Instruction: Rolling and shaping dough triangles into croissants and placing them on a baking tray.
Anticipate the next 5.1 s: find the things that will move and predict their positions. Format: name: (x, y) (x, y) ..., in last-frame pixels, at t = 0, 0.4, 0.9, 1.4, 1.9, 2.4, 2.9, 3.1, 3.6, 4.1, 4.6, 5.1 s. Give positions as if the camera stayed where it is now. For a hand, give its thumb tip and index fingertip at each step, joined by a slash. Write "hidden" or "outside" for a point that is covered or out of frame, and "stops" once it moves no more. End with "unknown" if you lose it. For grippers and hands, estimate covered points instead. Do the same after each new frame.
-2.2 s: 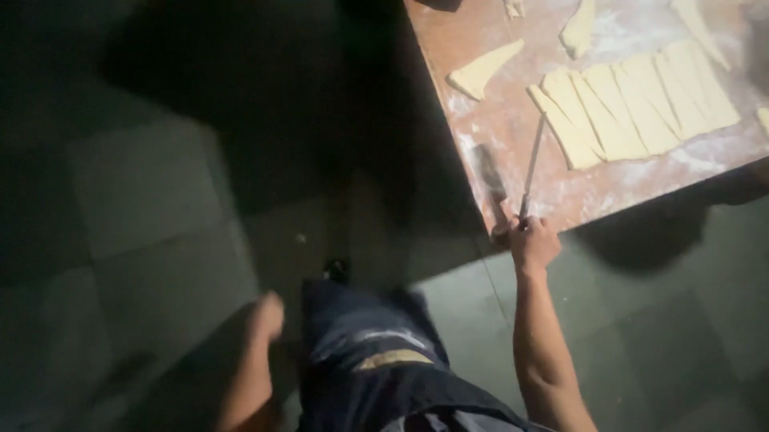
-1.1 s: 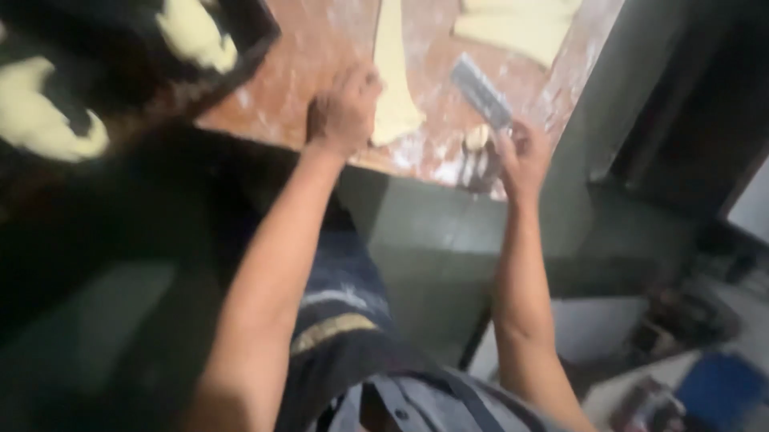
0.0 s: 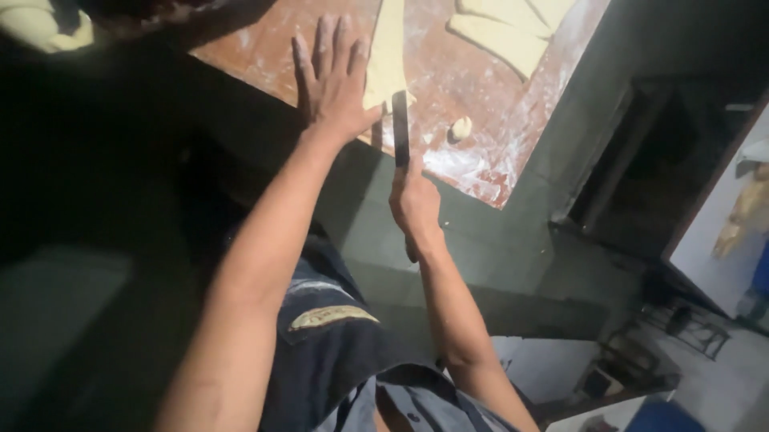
wooden-handled knife: (401, 150) (399, 150) (399, 161) (489, 158) (484, 126) (499, 152) (476, 150) (469, 142) (452, 155) (498, 129) (503, 152) (503, 152)
small dough lump: (460, 128) (460, 128) (460, 128) (460, 128) (460, 128) (471, 138) (457, 153) (456, 146) (463, 118) (516, 113) (598, 154) (520, 151)
left hand: (382, 106)/(361, 35) (385, 106)/(362, 35) (377, 107)/(366, 36) (381, 127)/(383, 41) (447, 134)/(457, 120) (473, 140)/(473, 123) (453, 159)/(457, 133) (456, 155)/(454, 133) (460, 115)/(457, 108) (513, 117)/(513, 101) (571, 176)/(583, 113) (599, 215)/(624, 106)
right hand: (398, 174)/(408, 164) (394, 172)/(405, 163) (400, 184)/(412, 172) (488, 182)/(490, 177) (500, 144)/(502, 138) (501, 166)/(508, 165) (469, 167)/(480, 159) (459, 161)/(468, 160) (459, 177)/(469, 175) (511, 142)/(518, 137) (686, 151)/(698, 69) (670, 203)/(731, 71)

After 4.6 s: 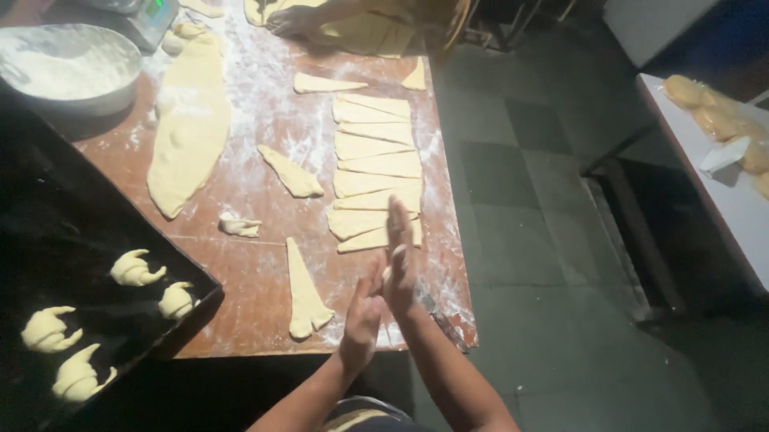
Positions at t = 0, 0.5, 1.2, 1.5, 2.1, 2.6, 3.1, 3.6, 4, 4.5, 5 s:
small dough lump: (387, 275) (363, 299) (336, 325) (326, 334) (299, 328) hidden hidden hidden hidden hidden hidden
small dough offcut: (404, 299) (404, 299) (404, 299) (404, 299) (404, 299) (404, 299) (404, 299) (393, 303) (385, 306) (378, 302) (333, 330)
left hand: (382, 297)/(379, 256) (345, 318)/(349, 250) (325, 322)/(321, 314) (310, 344)/(304, 333) (306, 328)/(300, 312) (308, 321)/(303, 312) (308, 328)/(306, 317) (328, 336)/(325, 318) (381, 313)/(381, 293) (374, 300)/(371, 294) (327, 341)/(323, 319)
right hand: (401, 249)/(396, 207) (379, 287)/(377, 208) (342, 298)/(332, 289) (333, 334)/(330, 322) (318, 322)/(312, 315) (329, 319)/(317, 305) (328, 330)/(314, 315) (388, 315)/(388, 296) (391, 308)/(400, 289) (380, 302)/(377, 295) (334, 331)/(339, 328)

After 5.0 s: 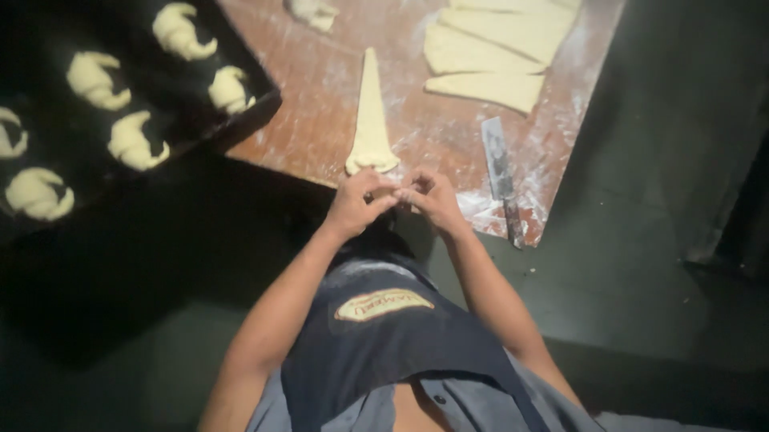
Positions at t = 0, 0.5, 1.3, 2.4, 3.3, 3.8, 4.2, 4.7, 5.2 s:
small dough offcut: (398, 190) (376, 162) hidden hidden hidden hidden hidden hidden hidden
left hand: (391, 204)/(393, 179) (363, 168)/(368, 158) (363, 186)/(363, 163) (351, 177)/(356, 170) (357, 179)/(361, 170) (362, 184)/(362, 171) (356, 164)/(355, 150) (367, 184)/(357, 169) (354, 175)/(359, 168)
right hand: (400, 194)/(406, 192) (387, 165)/(386, 157) (381, 185)/(381, 159) (384, 188)/(376, 168) (386, 182)/(383, 167) (384, 190)/(381, 171) (387, 167)/(392, 163) (383, 180)/(382, 166) (385, 177)/(379, 165)

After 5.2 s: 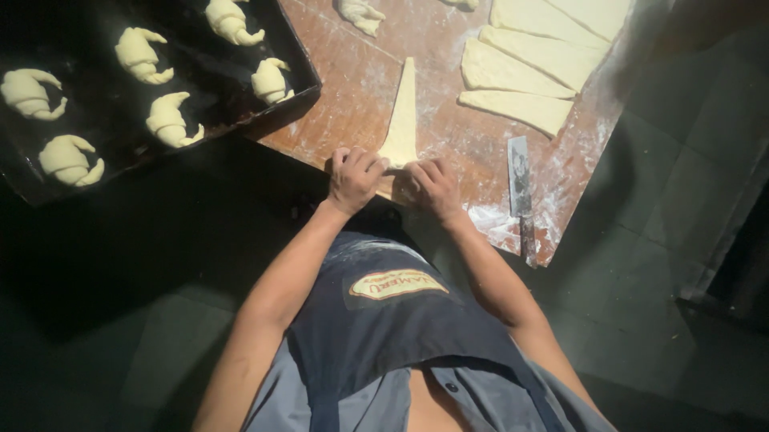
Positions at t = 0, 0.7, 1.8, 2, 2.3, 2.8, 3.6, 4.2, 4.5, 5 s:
left hand: (383, 170)/(389, 164) (376, 167)/(379, 158) (384, 182)/(384, 155) (385, 176)/(389, 162) (383, 156)/(384, 145) (387, 172)/(383, 148) (372, 172)/(376, 158) (399, 163)/(374, 118) (382, 181)/(363, 132) (383, 149)/(358, 102)
right hand: (411, 176)/(408, 163) (407, 180)/(402, 161) (412, 179)/(413, 160) (412, 177)/(411, 162) (421, 160)/(429, 147) (411, 171)/(419, 155) (429, 172)/(431, 158) (397, 160)/(438, 124) (412, 182)/(446, 141) (402, 148)/(440, 111)

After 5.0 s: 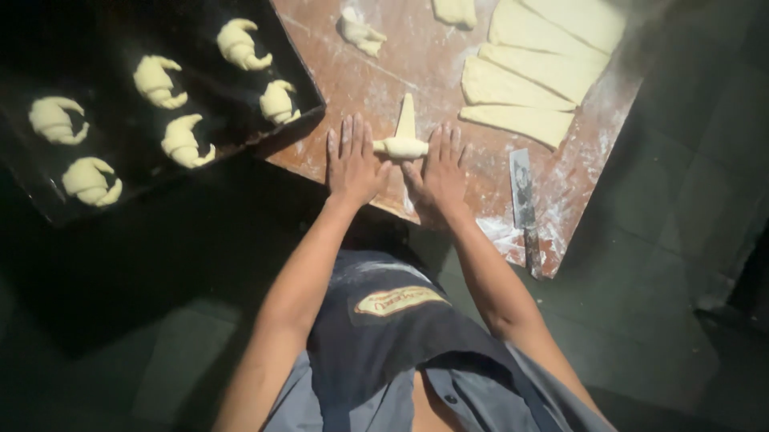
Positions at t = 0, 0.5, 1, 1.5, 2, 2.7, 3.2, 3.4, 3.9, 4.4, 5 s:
croissant dough triangle: (405, 143) (411, 149) (401, 139) (401, 134) (403, 126) (402, 127) (403, 135) (402, 129) (399, 130) (409, 140) (407, 144)
crumpled floury dough scrap: (362, 34) (362, 34) (362, 34) (362, 34) (362, 34) (362, 34) (362, 34) (362, 34) outside outside outside
left hand: (388, 167)/(363, 123) (390, 130)/(398, 115) (396, 105)/(402, 97) (403, 96)/(415, 91) (402, 48)/(413, 49) (403, 45)/(409, 48) (412, 67)/(417, 68) (404, 57)/(409, 58) outside (368, 160)/(378, 135) (387, 180)/(383, 145)
right hand: (407, 166)/(443, 130) (400, 196)/(413, 162) (386, 182)/(397, 145) (382, 180)/(395, 143) (381, 176)/(397, 140) (381, 178)/(395, 142) (387, 169)/(393, 138) (388, 173)/(392, 144) (413, 173)/(427, 147) (437, 192)/(444, 159) (412, 175)/(431, 142)

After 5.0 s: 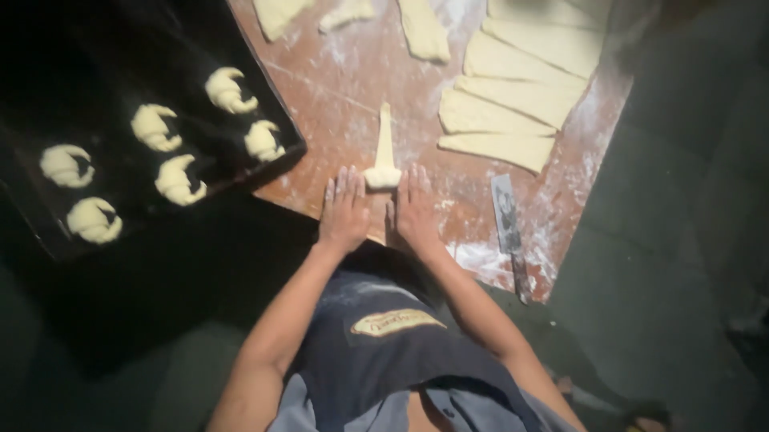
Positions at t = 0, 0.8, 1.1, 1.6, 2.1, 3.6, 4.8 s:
croissant dough triangle: (383, 174) (382, 163) (384, 145) (381, 144) (380, 124) (378, 107) (383, 105)
left hand: (366, 209)/(360, 176) (366, 202)/(356, 163) (375, 170)/(356, 128) (367, 185)/(350, 141) (369, 146)/(340, 104) (357, 116)/(343, 106) (359, 126)/(343, 121)
right hand: (391, 204)/(407, 172) (386, 202)/(404, 164) (386, 174)/(408, 139) (384, 192)/(402, 155) (388, 151)/(410, 119) (401, 123)/(414, 114) (393, 128)/(399, 122)

